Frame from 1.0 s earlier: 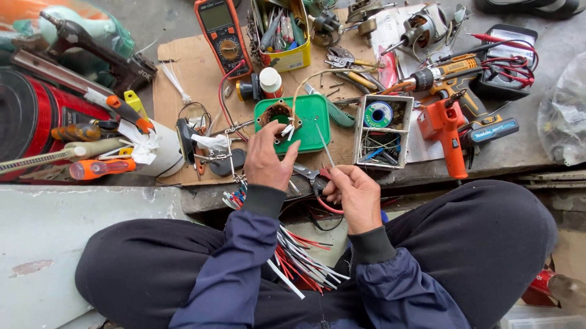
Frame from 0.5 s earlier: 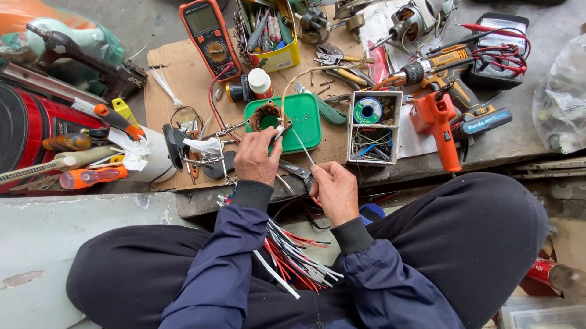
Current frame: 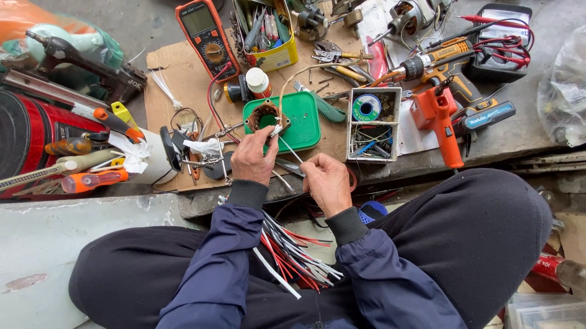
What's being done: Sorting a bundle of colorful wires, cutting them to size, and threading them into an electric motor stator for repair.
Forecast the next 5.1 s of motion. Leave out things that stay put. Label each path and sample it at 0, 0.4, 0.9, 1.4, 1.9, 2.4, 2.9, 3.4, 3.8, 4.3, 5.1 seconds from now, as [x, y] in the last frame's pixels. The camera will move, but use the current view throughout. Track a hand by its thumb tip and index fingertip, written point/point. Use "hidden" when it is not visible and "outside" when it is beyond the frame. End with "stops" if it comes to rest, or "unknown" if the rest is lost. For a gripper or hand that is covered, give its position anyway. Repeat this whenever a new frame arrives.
thin white insulating sleeve: [291, 151] [288, 147] [277, 133] [269, 129] [278, 146] [281, 141] [284, 144] stops
left hand: [273, 134]/[273, 131] [273, 133]/[273, 132] [273, 134]/[272, 131] [258, 128]/[258, 129] [267, 126]/[267, 129] [275, 142]/[278, 131] [282, 132]/[282, 127] [289, 134]/[284, 126] [286, 134]/[282, 128] stops
right hand: [305, 167]/[303, 174] [298, 162]/[296, 170] [289, 150]/[286, 155] [284, 144]/[281, 146] [287, 157]/[287, 160] [288, 147]/[287, 146] [293, 145]/[290, 142] [296, 144]/[292, 140] [293, 144]/[291, 141] stops

